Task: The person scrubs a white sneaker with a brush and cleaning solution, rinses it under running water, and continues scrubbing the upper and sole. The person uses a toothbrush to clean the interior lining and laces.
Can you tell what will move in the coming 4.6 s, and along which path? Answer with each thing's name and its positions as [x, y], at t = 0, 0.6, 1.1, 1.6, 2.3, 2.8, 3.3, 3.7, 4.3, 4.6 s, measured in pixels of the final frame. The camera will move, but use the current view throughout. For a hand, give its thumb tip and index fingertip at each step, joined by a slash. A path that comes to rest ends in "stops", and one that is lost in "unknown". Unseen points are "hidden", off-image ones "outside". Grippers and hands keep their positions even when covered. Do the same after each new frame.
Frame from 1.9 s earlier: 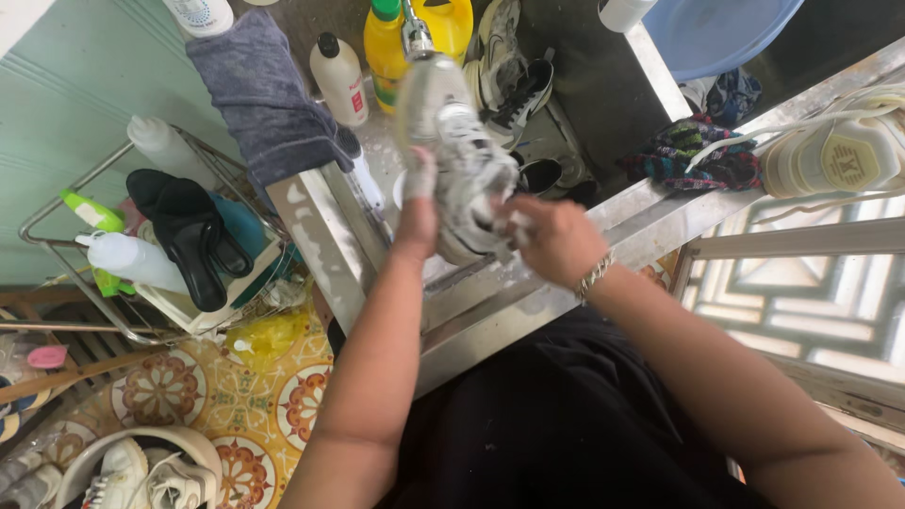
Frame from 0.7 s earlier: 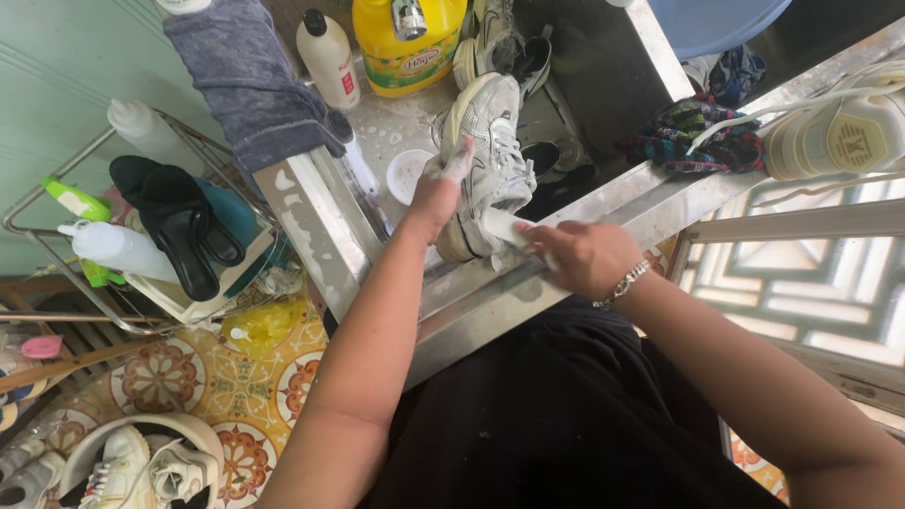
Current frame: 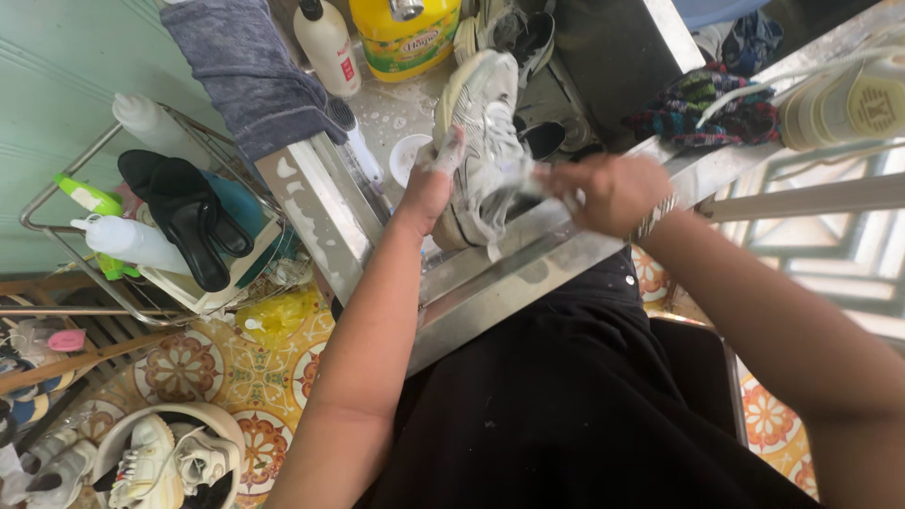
white and silver sneaker: [481, 148] [482, 151] [479, 149] [475, 147] [462, 145] [445, 147] [432, 144] [415, 145] [347, 116] [328, 104]
white scrub brush: [537, 181] [522, 210] [519, 207] [510, 237] [499, 231] [492, 215] [480, 194] [459, 215] [457, 209] [454, 191]
left hand: [454, 130]/[471, 148] [456, 133]/[469, 149] [453, 135]/[467, 148] [462, 148]/[461, 148] [443, 148]/[450, 149] [417, 139]/[433, 150] [385, 135]/[408, 129] [362, 137]/[376, 128] [288, 128]/[325, 96] [271, 123]/[309, 84]
right hand: [546, 207]/[526, 187] [535, 217]/[515, 203] [544, 219]/[514, 201] [525, 248]/[512, 235] [505, 215]/[491, 228] [494, 224]/[483, 206] [480, 192]/[472, 178] [484, 227]/[469, 208] [478, 215]/[473, 209] [459, 183]/[472, 178]

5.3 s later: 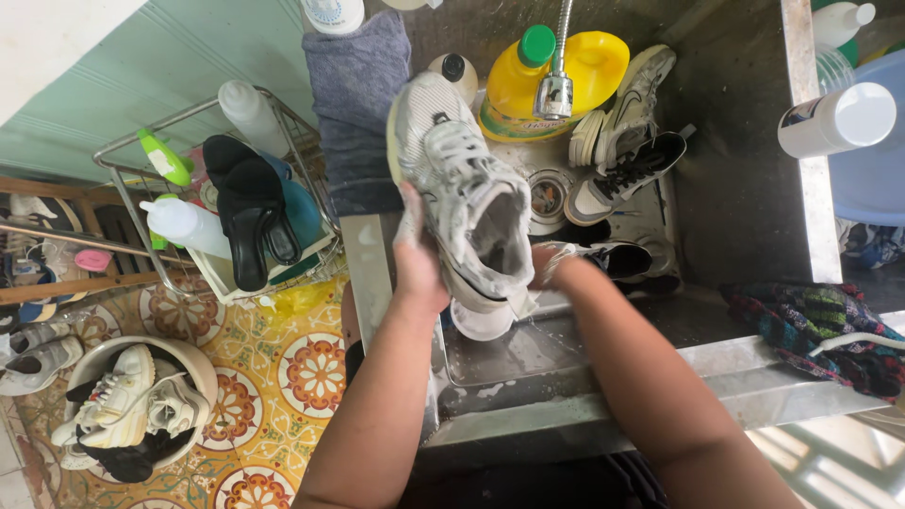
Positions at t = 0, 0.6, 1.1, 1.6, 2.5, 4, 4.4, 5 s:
white and silver sneaker: [460, 191] [492, 225] [514, 227] [523, 231] [518, 228] [566, 186] stops
white scrub brush: [549, 306] [570, 296] stops
left hand: [404, 189]/[451, 165] [451, 190]/[474, 201] [478, 191]/[506, 204] [497, 190]/[506, 211] [520, 211]/[505, 199] [488, 194]/[491, 208] [509, 195]/[526, 197] [506, 197]/[520, 202]
right hand: [521, 274]/[524, 268] outside [614, 113]/[631, 95] [550, 188]/[517, 195] [534, 198]/[519, 216] [627, 165]/[593, 158] [638, 167]/[606, 154] [631, 164]/[598, 153]

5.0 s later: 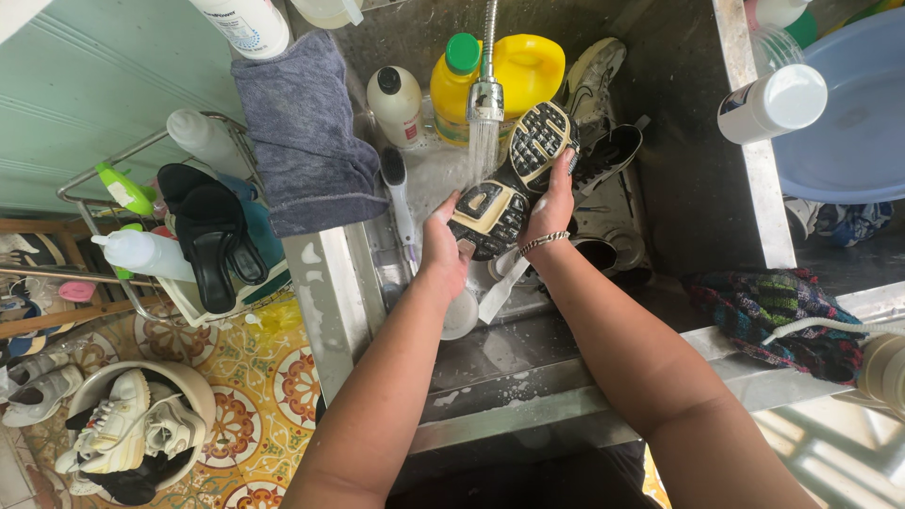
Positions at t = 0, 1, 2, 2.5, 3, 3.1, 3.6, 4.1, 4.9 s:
white and silver sneaker: [515, 181] [506, 173] [502, 172] [496, 200] [473, 212] [473, 212] [469, 218] [429, 168] [396, 147]
left hand: [453, 195]/[469, 198] [471, 224]/[451, 186] [423, 188]/[448, 175] [485, 189]/[484, 182] [413, 198]/[412, 198] [432, 205]/[450, 201] [448, 211]/[475, 207] [392, 196]/[412, 171] [423, 205]/[340, 132]
right hand: [572, 152]/[543, 142] [561, 154]/[549, 148] [557, 150]/[534, 147] [539, 161]/[502, 166] [496, 169]/[462, 186] [494, 169]/[462, 185] [497, 175]/[480, 165] [488, 197]/[476, 192] [553, 100]/[563, 75]

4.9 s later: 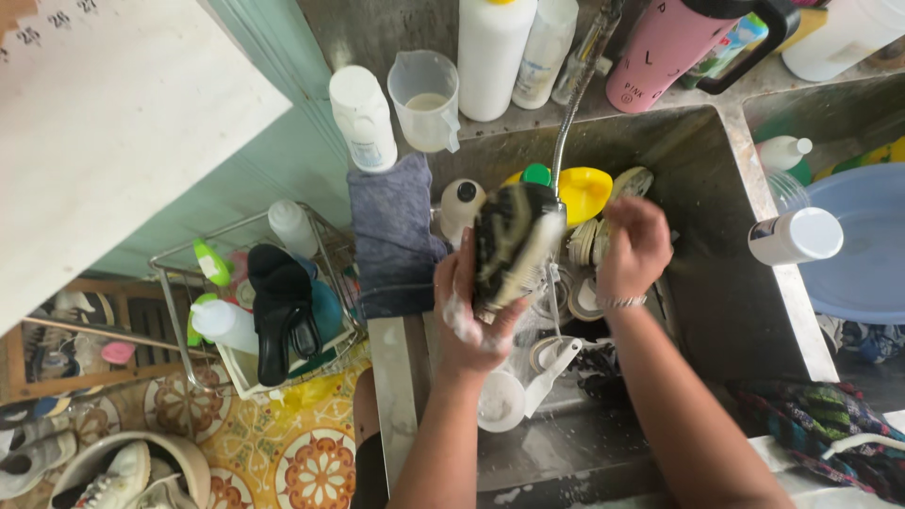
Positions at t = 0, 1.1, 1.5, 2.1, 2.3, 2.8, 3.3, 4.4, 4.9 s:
white and silver sneaker: [512, 252] [447, 232] [423, 244] [419, 233] [423, 234] [429, 233] [431, 232] [424, 236] [445, 235]
clear plastic measuring jug: [426, 102] [426, 102] [426, 102] [522, 150] [562, 215] [522, 268] [523, 250] [426, 128] [426, 128]
left hand: [529, 299]/[467, 235] [418, 271]/[434, 245] [384, 274]/[416, 241] [380, 263]/[416, 230] [385, 258]/[426, 227] [401, 257]/[434, 228] [401, 255]/[433, 226] [381, 263]/[418, 228] [397, 251]/[439, 225]
right hand: [612, 217]/[622, 200] [584, 292]/[578, 289] [497, 186]/[504, 163] [527, 188]/[550, 140] [592, 253]/[634, 220] [552, 313]/[548, 215] [564, 301]/[563, 211] [524, 245]/[534, 251] [492, 259]/[453, 223]

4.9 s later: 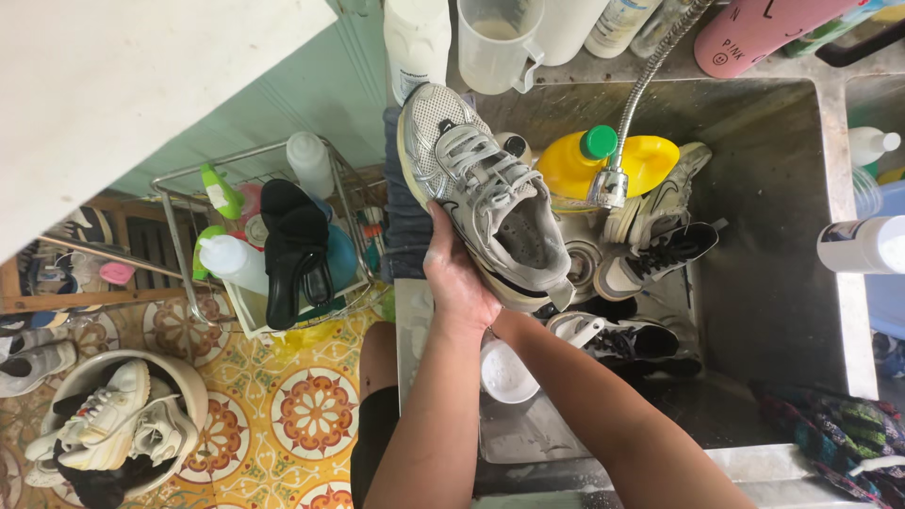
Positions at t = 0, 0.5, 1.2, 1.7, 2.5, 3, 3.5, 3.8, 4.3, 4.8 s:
white and silver sneaker: [484, 195] [508, 204] [551, 207] [553, 212] [559, 215] [561, 219] [558, 216] [550, 217] [548, 219] [558, 226]
blue and purple toothbrush: hidden hidden [608, 268] [669, 288] [683, 237] [641, 224] [667, 210] [722, 191] [604, 275] [698, 211]
left hand: [429, 207]/[477, 183] [452, 201]/[507, 183] [535, 224]/[542, 194] [519, 214]/[543, 198] [525, 219]/[548, 198] [526, 217]/[553, 200] [521, 218]/[551, 203] [509, 211]/[554, 206] [505, 211]/[553, 208] [514, 213]/[558, 210]
right hand: [530, 227]/[490, 182] [581, 263]/[567, 259] [639, 296]/[617, 276] [685, 303]/[695, 289] [695, 250]/[710, 241] [655, 232]/[671, 218] [683, 216]/[700, 210] [740, 202]/[749, 195] [625, 297]/[614, 285] [714, 219]/[717, 208]

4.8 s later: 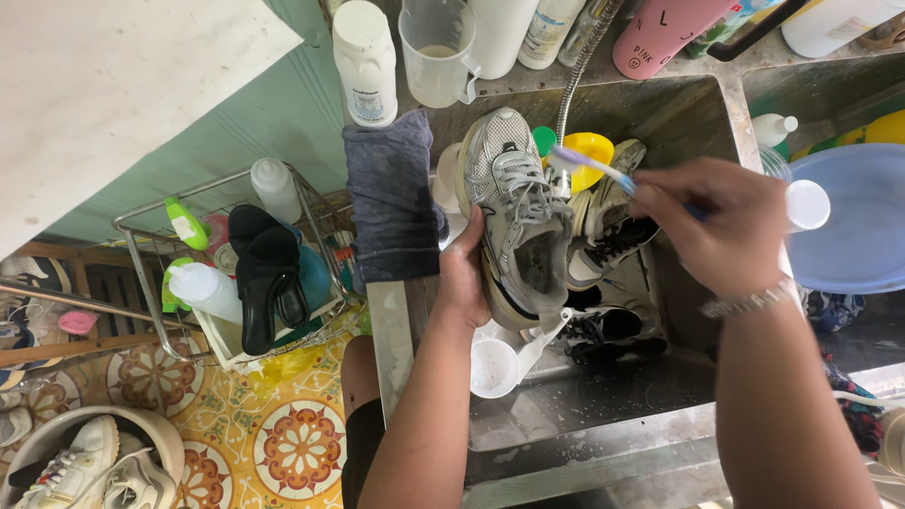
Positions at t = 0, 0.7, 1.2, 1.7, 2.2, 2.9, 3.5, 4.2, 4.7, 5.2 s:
white and silver sneaker: [515, 216] [516, 218] [501, 210] [507, 207] [504, 212] [499, 217] [492, 212] [491, 210] [488, 206] [484, 203]
blue and purple toothbrush: [628, 184] [571, 135] [478, 25] [440, 27] [549, 94] [558, 146] [613, 221] [629, 206] [441, 30] [472, 10]
left hand: [474, 209]/[514, 202] [476, 206]/[524, 205] [462, 202]/[503, 194] [463, 200]/[502, 193] [463, 203]/[505, 194] [460, 205]/[506, 197] [450, 206]/[499, 198] [448, 205]/[494, 194] [445, 200]/[486, 190] [441, 196]/[482, 184]
right hand: [641, 188]/[643, 179] [577, 141]/[586, 134] [485, 31]/[500, 30] [441, 24]/[462, 4] [567, 94]/[568, 88] [568, 151]/[571, 139] [620, 224]/[620, 208] [631, 205]/[638, 188] [455, 17]/[469, 13] [487, 12]/[501, 7]

